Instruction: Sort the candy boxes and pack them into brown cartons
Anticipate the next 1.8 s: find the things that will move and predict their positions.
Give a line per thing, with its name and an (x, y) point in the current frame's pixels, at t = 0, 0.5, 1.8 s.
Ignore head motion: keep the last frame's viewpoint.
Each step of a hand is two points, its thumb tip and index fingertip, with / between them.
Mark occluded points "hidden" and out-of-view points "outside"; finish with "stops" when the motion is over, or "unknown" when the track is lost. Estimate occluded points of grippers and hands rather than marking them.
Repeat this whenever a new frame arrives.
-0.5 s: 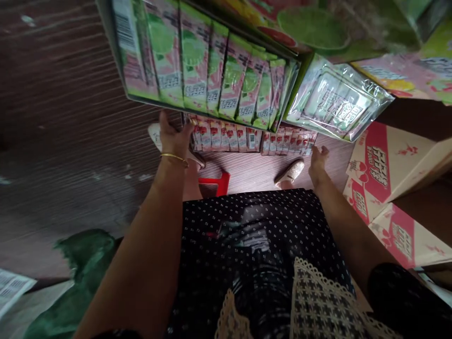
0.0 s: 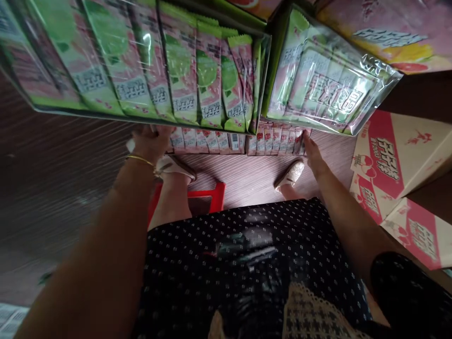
pair of red candy boxes: (237, 140) (233, 152) (242, 159)
left hand: (176, 126)/(165, 124) (164, 130)/(168, 136) (189, 142)/(195, 145)
right hand: (302, 129)/(298, 137) (296, 134)/(286, 138) unknown

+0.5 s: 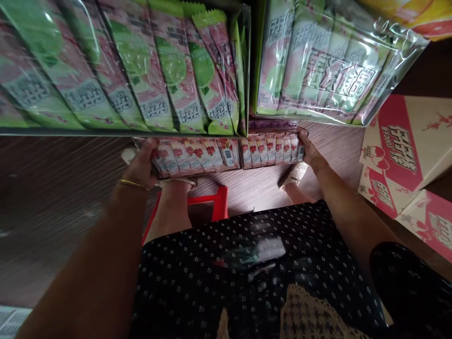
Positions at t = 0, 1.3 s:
pair of red candy boxes: (232, 153) (242, 159)
left hand: (156, 136)/(160, 142) (181, 147)/(191, 149)

